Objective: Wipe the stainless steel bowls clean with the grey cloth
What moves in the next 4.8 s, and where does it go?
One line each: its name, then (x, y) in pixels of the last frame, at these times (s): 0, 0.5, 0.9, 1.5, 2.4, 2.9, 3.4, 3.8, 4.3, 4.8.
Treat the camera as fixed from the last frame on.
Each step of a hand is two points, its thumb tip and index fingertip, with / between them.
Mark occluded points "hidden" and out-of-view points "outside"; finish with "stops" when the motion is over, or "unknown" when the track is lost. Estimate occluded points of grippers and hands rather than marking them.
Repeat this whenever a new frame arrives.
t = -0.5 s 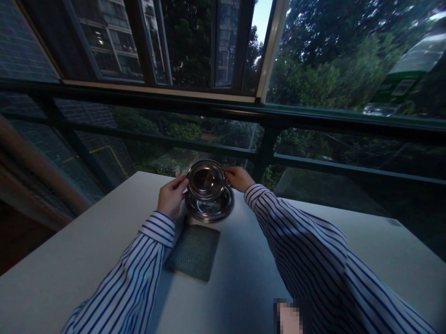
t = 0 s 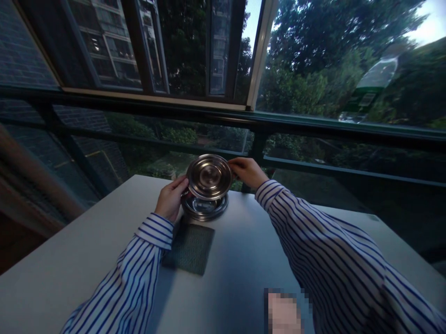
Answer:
small stainless steel bowl: (210, 177) (238, 190) (262, 203) (281, 245) (281, 245) (280, 240) (278, 246) stops
left hand: (191, 181)/(191, 177) (213, 190)/(214, 185) (230, 198)/(230, 193) (247, 231)/(247, 225) (247, 243)/(249, 236) (246, 246)/(247, 240) (247, 247)/(247, 242) (236, 271)/(236, 261) (213, 286)/(212, 272) (168, 270)/(173, 255)
right hand: (231, 166)/(225, 167) (257, 178)/(250, 177) (277, 187)/(270, 186) (294, 230)/(285, 228) (300, 254)/(293, 245) (301, 255)/(294, 244) (304, 254)/(298, 246) (312, 252)/(306, 245) (317, 263)/(308, 253) (266, 289)/(252, 278)

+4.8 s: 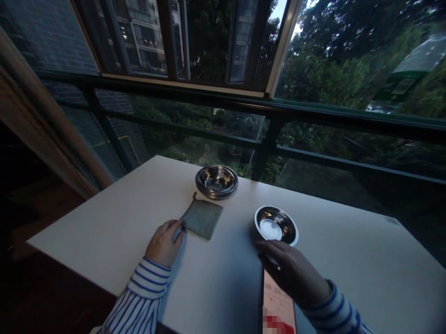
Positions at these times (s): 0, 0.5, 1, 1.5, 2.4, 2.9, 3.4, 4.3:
grey cloth: (201, 218) (201, 218) (205, 234) (230, 231) (241, 232) (238, 229) (237, 241) (233, 231)
left hand: (181, 232)/(184, 223) (187, 228)/(193, 225) (193, 211)/(195, 204) (214, 219)/(214, 212) (236, 235)/(236, 216) (212, 212)/(210, 208) (245, 209)/(250, 206) (205, 194)/(210, 195)
right hand: (262, 257)/(251, 248) (217, 241)/(212, 234) (222, 219)/(219, 219) (253, 221)/(246, 212) (248, 221)/(240, 220) (264, 222)/(260, 224) (246, 229)/(238, 214) (249, 207)/(243, 208)

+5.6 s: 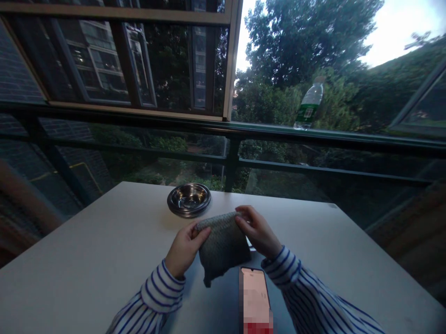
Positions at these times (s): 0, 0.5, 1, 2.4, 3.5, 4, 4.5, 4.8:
small stainless steel bowl: (250, 230) (250, 230) (250, 230) (251, 222) (247, 220) stops
grey cloth: (222, 245) (243, 233) (285, 226) (254, 245) stops
left hand: (211, 228)/(213, 224) (252, 268)/(252, 241) (221, 232)/(215, 228) (233, 235)/(232, 227) (229, 233)/(229, 227) (228, 233)/(229, 226) stops
right hand: (238, 218)/(236, 214) (261, 231)/(248, 229) (294, 228)/(284, 215) (245, 262)/(238, 247) (241, 263)/(235, 249) (240, 262)/(234, 246) (237, 258)/(231, 242) (240, 261)/(234, 249)

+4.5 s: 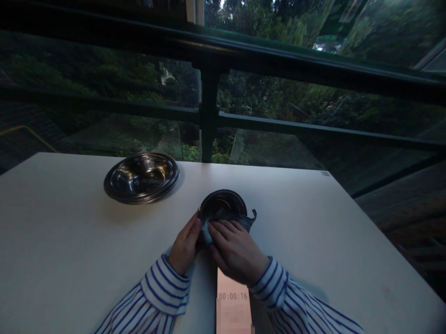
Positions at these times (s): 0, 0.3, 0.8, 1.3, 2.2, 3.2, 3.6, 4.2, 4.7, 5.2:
grey cloth: (227, 228) (231, 230) (232, 231) (239, 231) (234, 231) (226, 235) stops
left hand: (201, 218)/(204, 208) (200, 217)/(205, 206) (201, 219)/(205, 208) (204, 225)/(207, 210) (201, 222)/(203, 210) (201, 222)/(201, 211) (201, 221)/(202, 211) (203, 220)/(206, 211) (203, 221)/(208, 219) (201, 221)/(205, 215)
right hand: (213, 250)/(207, 229) (216, 253)/(210, 237) (221, 258)/(213, 239) (224, 245)/(218, 233) (223, 259)/(211, 234) (212, 253)/(205, 231) (212, 253)/(206, 231) (208, 251)/(204, 230) (208, 250)/(208, 234) (211, 251)/(208, 234)

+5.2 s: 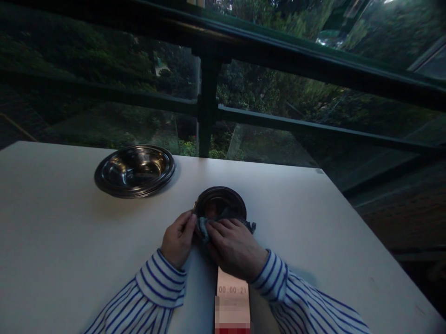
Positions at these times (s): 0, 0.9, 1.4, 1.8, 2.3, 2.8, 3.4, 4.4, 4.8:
small stainless steel bowl: (221, 213) (221, 201) (218, 202) (219, 202) (212, 204) (215, 203) (218, 201) (218, 204) (218, 206)
grey cloth: (224, 231) (222, 224) (221, 222) (222, 224) (215, 228) (223, 221) (220, 220) (219, 223) (221, 224)
left hand: (198, 215)/(201, 210) (201, 204)/(201, 194) (198, 203)/(197, 195) (199, 205)/(199, 196) (191, 206)/(190, 198) (196, 205)/(196, 196) stops
right hand: (208, 246)/(204, 229) (209, 228)/(203, 216) (208, 238)/(202, 218) (212, 251)/(205, 221) (202, 256)/(196, 223) (214, 238)/(206, 220) (204, 233)/(199, 210) (206, 237)/(201, 217) (204, 237)/(200, 220)

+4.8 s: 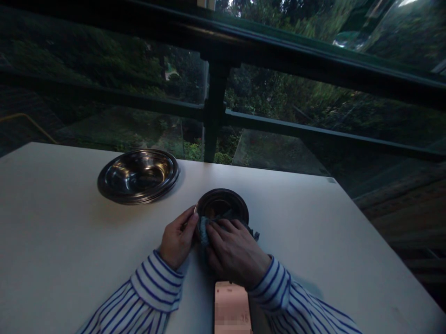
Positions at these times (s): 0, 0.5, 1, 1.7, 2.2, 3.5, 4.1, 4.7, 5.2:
grey cloth: (224, 236) (224, 235) (225, 235) (225, 236) (226, 236) (229, 235) (232, 234) (216, 242) (216, 243)
right hand: (207, 249)/(203, 229) (206, 248)/(205, 233) (207, 249)/(207, 236) (208, 251)/(207, 237) (209, 249)/(206, 231) (214, 251)/(211, 241) (217, 251)/(214, 241) (208, 249)/(207, 232) (208, 251)/(210, 234)

